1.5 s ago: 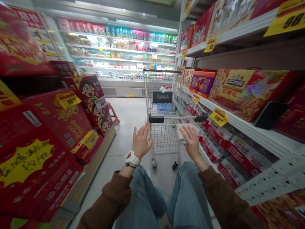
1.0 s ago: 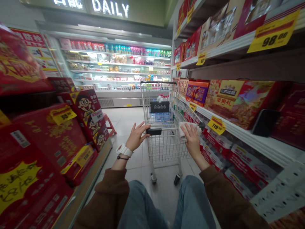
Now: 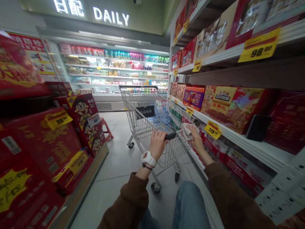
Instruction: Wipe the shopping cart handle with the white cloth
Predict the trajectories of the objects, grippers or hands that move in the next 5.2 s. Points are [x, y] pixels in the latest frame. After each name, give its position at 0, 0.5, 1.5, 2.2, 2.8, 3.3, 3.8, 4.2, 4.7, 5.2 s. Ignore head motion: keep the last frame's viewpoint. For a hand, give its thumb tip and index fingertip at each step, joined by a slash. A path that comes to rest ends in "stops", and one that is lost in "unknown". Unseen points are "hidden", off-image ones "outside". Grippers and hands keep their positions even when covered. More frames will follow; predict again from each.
metal wire shopping cart: [152, 127] [149, 129] [136, 131] [130, 131] [134, 132] [133, 132] [131, 133] [132, 135] [130, 138] [133, 137]
white cloth: [188, 131] [190, 134] [191, 133] [194, 136] [178, 130] [186, 132] [184, 134] [198, 135] [175, 133] [202, 135]
left hand: [168, 141]/[168, 136] [176, 141]/[176, 134] [172, 142]/[179, 130] [182, 142]/[187, 131] [161, 139]/[164, 127] [150, 135]/[153, 126] [150, 139]/[153, 128] [156, 141]/[158, 129] [159, 142]/[161, 130] [158, 141]/[161, 129]
right hand: [192, 139]/[186, 127] [195, 141]/[190, 127] [198, 142]/[191, 129] [199, 147]/[191, 132] [180, 140]/[171, 126] [187, 140]/[180, 126] [189, 146]/[179, 130] [202, 147]/[195, 130] [178, 143]/[170, 128] [205, 144]/[200, 129]

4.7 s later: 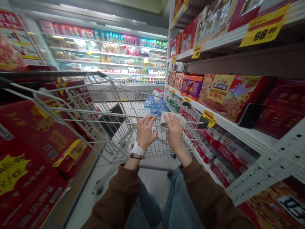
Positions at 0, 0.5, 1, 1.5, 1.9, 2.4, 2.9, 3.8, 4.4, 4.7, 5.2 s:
metal wire shopping cart: [125, 125] [128, 124] [128, 125] [126, 123] [130, 122] [131, 122] [131, 123] [132, 122] [133, 123] stops
white cloth: [170, 120] [196, 123] [174, 119] [175, 120] [192, 120] [190, 119] [163, 117] [142, 114] [130, 115] [114, 113] [138, 113]
left hand: [154, 129]/[156, 118] [153, 128]/[156, 116] [154, 127]/[157, 116] [155, 126]/[158, 115] [138, 122]/[139, 112] [124, 120]/[124, 110] [124, 123]/[124, 112] [114, 124]/[115, 109] [99, 133]/[98, 119] stops
right hand: [172, 130]/[165, 116] [198, 131]/[195, 118] [177, 129]/[169, 116] [178, 129]/[172, 116] [192, 128]/[189, 115] [190, 127]/[188, 114] [164, 126]/[158, 113] [143, 123]/[135, 109] [133, 124]/[123, 109] [116, 122]/[104, 109] [141, 123]/[129, 111]

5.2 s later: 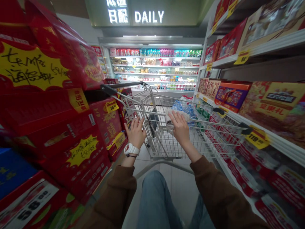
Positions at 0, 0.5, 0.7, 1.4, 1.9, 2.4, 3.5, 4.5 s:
white cloth: [176, 118] [210, 124] [200, 122] [239, 127] [201, 123] [178, 120] [160, 124] [168, 130]
left hand: [143, 130]/[144, 118] [160, 130]/[158, 119] [187, 128]/[189, 116] [188, 127]/[190, 116] [181, 126]/[182, 115] [150, 128]/[147, 116] [145, 133]/[147, 121] [147, 133]/[147, 122]
right hand: [177, 127]/[169, 114] [212, 133]/[206, 119] [205, 132]/[197, 118] [243, 135]/[240, 122] [204, 133]/[197, 117] [180, 129]/[171, 115] [159, 130]/[151, 121] [169, 134]/[160, 125]

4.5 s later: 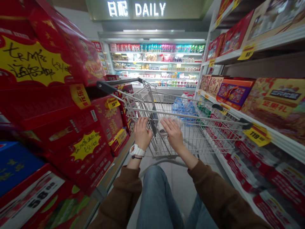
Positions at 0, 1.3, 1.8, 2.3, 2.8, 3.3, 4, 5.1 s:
white cloth: [168, 126] [179, 126] [182, 126] [183, 126] [187, 126] [188, 125] [191, 126] [196, 127]
left hand: [148, 130]/[148, 118] [149, 130]/[148, 118] [166, 133]/[168, 121] [168, 131]/[169, 119] stops
right hand: [170, 131]/[160, 121] [182, 132]/[173, 121] [183, 132]/[175, 123] [186, 132]/[177, 122] [188, 131]/[181, 122] [189, 131]/[181, 122] [193, 132]/[184, 122] [198, 133]/[190, 124]

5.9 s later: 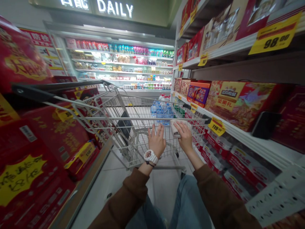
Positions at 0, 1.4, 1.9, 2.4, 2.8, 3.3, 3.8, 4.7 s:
metal wire shopping cart: [137, 128] [135, 132] stops
white cloth: [179, 128] [171, 132] [169, 133] [172, 133] [177, 134] [182, 133] [183, 134] [190, 135]
left hand: [163, 138]/[163, 126] [152, 141]/[154, 129] [152, 140]/[154, 128] [152, 139]/[154, 128] [152, 139]/[154, 129] stops
right hand: [182, 136]/[174, 124] [174, 139]/[165, 129] [173, 140]/[164, 130] [175, 141]/[166, 131] [180, 141]/[170, 131] [184, 142]/[175, 132] [187, 141]/[177, 132] [193, 142]/[184, 131]

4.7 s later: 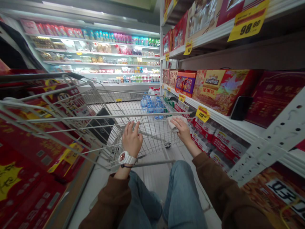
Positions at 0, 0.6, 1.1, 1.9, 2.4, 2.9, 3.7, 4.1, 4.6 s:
white cloth: [176, 123] [179, 122] [181, 123] [189, 122] [183, 122] [183, 123] [186, 123] [185, 124] [187, 128]
left hand: [138, 133]/[139, 122] [138, 133]/[139, 123] [147, 136]/[142, 124] [171, 129]/[173, 119] [172, 132]/[172, 121] stops
right hand: [180, 130]/[171, 121] [182, 130]/[174, 120] [184, 131]/[176, 121] [192, 128]/[185, 118] [186, 128]/[178, 120] [185, 128]/[178, 122] [189, 128]/[181, 121] [189, 129]/[181, 122] [190, 134]/[182, 128]

